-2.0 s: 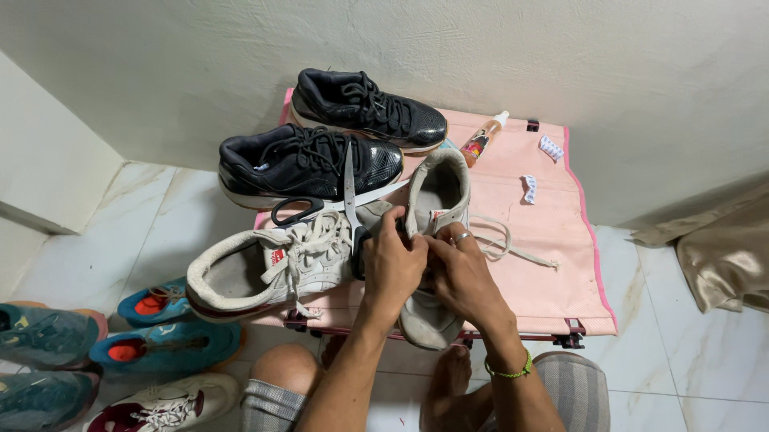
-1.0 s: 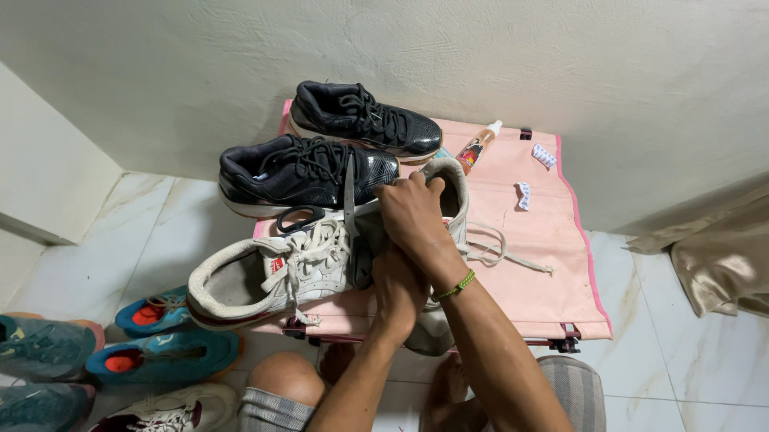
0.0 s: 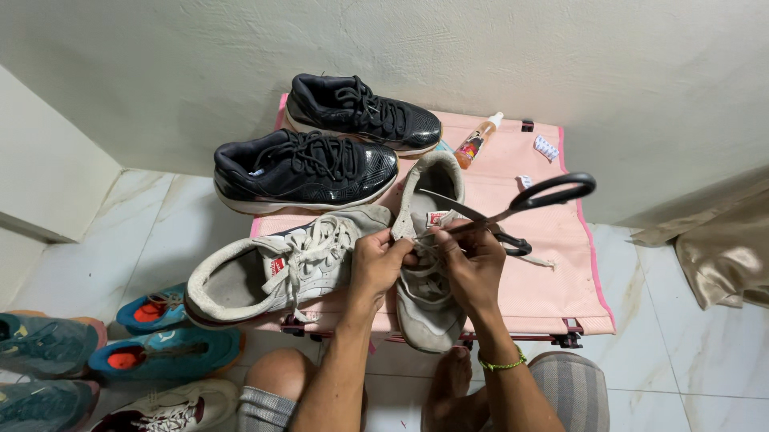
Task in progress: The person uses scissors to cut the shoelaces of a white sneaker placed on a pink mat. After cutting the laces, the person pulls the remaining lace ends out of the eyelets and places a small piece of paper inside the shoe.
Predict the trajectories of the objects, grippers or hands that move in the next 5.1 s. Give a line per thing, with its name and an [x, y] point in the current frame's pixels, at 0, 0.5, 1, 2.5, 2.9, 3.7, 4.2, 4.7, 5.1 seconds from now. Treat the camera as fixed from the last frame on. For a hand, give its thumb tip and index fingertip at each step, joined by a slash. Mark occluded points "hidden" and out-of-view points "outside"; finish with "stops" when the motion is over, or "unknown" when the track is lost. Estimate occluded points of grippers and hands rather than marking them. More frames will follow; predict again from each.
black-handled scissors: [490, 221] [479, 232] [471, 238] [471, 245] [480, 246] [480, 244] [473, 248] [494, 243] [507, 228]
right hand: [437, 228]/[442, 228] [429, 235]/[430, 237] [427, 239]/[426, 239] [427, 242]/[429, 247] [433, 237]/[436, 245] [426, 242]/[428, 246] [430, 247]/[436, 247] [431, 242]/[436, 242] [461, 234]/[468, 233]

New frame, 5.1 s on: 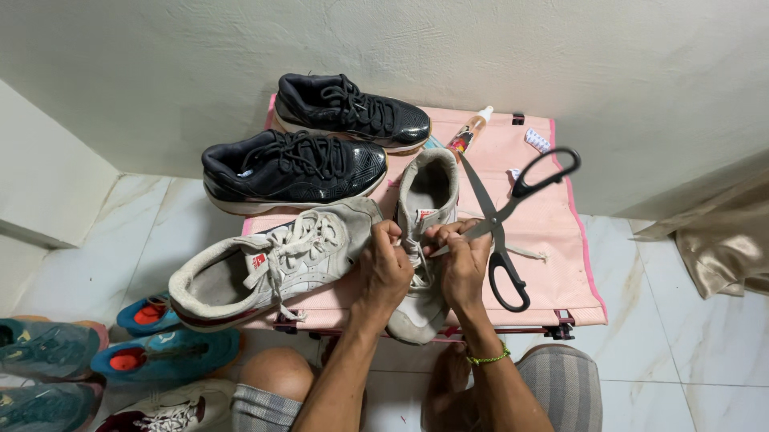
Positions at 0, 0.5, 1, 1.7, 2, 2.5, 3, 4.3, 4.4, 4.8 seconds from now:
black-handled scissors: [495, 221] [475, 208] [480, 212] [499, 227] stops
left hand: [391, 243]/[399, 230] [417, 237]/[409, 229] [405, 232]/[397, 239] [392, 234]/[394, 241] [420, 231]/[400, 198] [417, 241]/[396, 211] [416, 233]/[397, 231] [386, 215]/[359, 213] [387, 220]/[359, 206] [422, 235]/[403, 265]
right hand: [450, 228]/[458, 227] [455, 239]/[458, 235] [467, 222]/[461, 236] [411, 249]/[419, 228] [424, 247]/[418, 231] [425, 254]/[433, 244] [425, 261]/[427, 232] [457, 245]/[456, 215] [460, 247]/[458, 213] [453, 242]/[456, 229]

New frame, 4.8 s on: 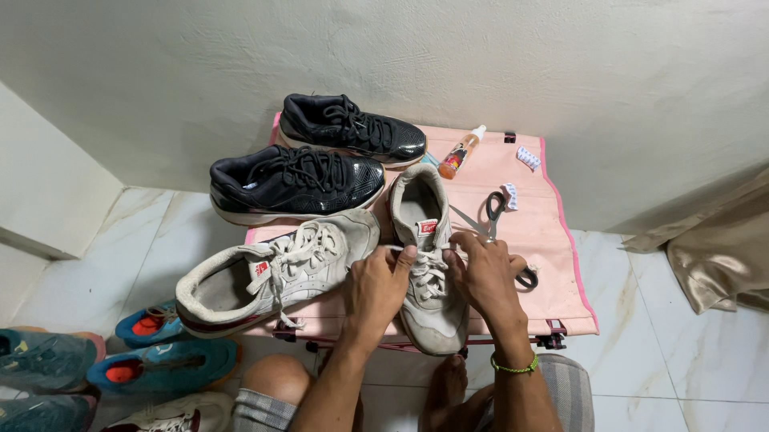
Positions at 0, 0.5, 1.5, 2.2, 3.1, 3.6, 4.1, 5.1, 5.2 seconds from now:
left hand: [417, 247]/[399, 276] [405, 241]/[396, 228] [427, 221]/[434, 210] [445, 225]/[424, 233] [416, 251]/[425, 232] [418, 234]/[413, 241] [428, 237]/[410, 227] [345, 197]/[359, 182] [360, 194]/[382, 205]
right hand: [447, 254]/[450, 242] [461, 243]/[471, 228] [435, 246]/[439, 236] [431, 246]/[430, 251] [434, 238]/[438, 231] [441, 233]/[446, 229] [450, 229]/[451, 227] [453, 231]/[462, 227] [454, 230]/[463, 226]

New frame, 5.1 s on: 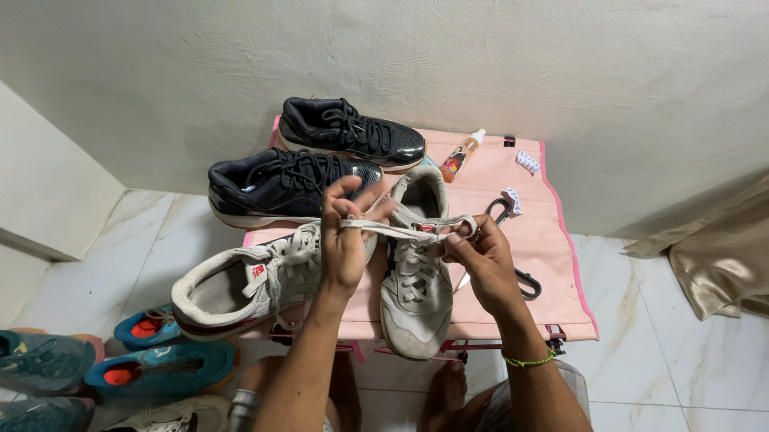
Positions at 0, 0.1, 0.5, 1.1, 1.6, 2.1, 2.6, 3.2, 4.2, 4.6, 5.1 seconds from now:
left hand: [342, 199]/[356, 184] [357, 197]/[380, 208] [384, 241]/[377, 243] [420, 251]/[425, 226] [366, 218]/[372, 225] [409, 230]/[373, 236] [405, 249]/[380, 231] [394, 216]/[371, 243] [412, 224]/[421, 234] [417, 227]/[409, 217] [403, 224]/[419, 230]
right hand: [451, 234]/[460, 230] [452, 234]/[461, 229] [459, 233]/[467, 226] [443, 235]/[454, 228] [438, 241]/[454, 230] [464, 237]/[455, 221] [428, 261]/[424, 251] [441, 265]/[446, 263] [422, 243]/[423, 232] [435, 227]/[431, 223] [438, 240]/[442, 217]

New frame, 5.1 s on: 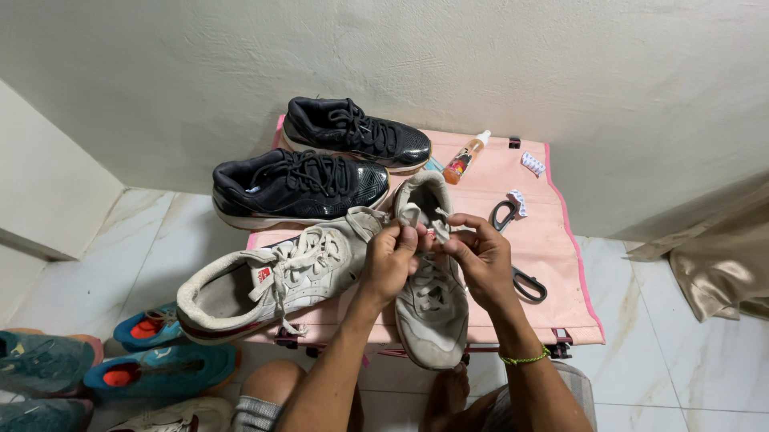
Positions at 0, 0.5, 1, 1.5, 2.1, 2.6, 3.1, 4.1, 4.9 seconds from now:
left hand: [411, 226]/[426, 232] [436, 245]/[425, 258] [424, 246]/[425, 232] [416, 222]/[431, 234] [375, 230]/[376, 236] [360, 235]/[373, 237] [368, 239]/[375, 217] [371, 234]/[371, 240] [394, 249]/[414, 232]
right hand: [446, 242]/[449, 219] [424, 251]/[428, 246] [436, 264]/[428, 252] [440, 250]/[431, 246] [460, 257]/[469, 254] [472, 251]/[466, 249] [486, 249]/[481, 248] [492, 252]/[490, 247] [467, 288]/[451, 251]

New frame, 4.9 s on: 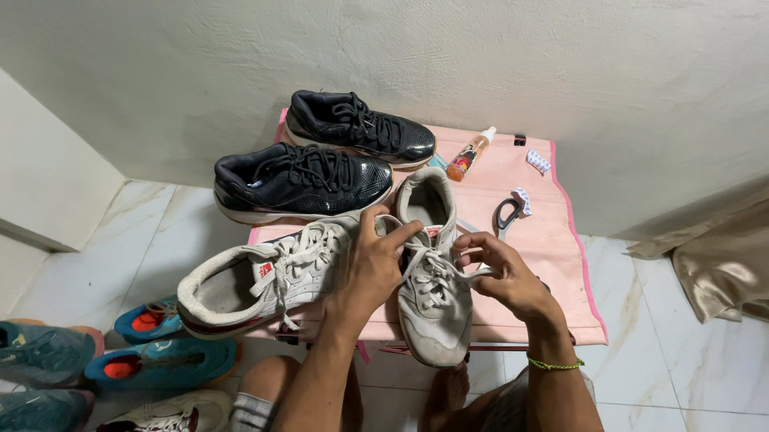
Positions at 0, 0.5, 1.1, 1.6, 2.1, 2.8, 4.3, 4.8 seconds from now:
small orange spray bottle: [470, 155] [470, 155] [470, 155] [470, 155] [470, 155] [470, 155] [486, 137] [446, 196]
left hand: [397, 245]/[418, 228] [421, 250]/[413, 253] [416, 249]/[414, 243] [418, 246]/[422, 246] [411, 248]/[415, 236] [400, 247]/[407, 235] [442, 247]/[447, 224] [438, 250]/[439, 226]
right hand: [471, 286]/[455, 248] [450, 266]/[441, 250] [454, 265]/[451, 239] [440, 270]/[439, 264] [443, 282]/[449, 271] [445, 260]/[445, 259] [476, 152]/[492, 127] [447, 210]/[441, 171]

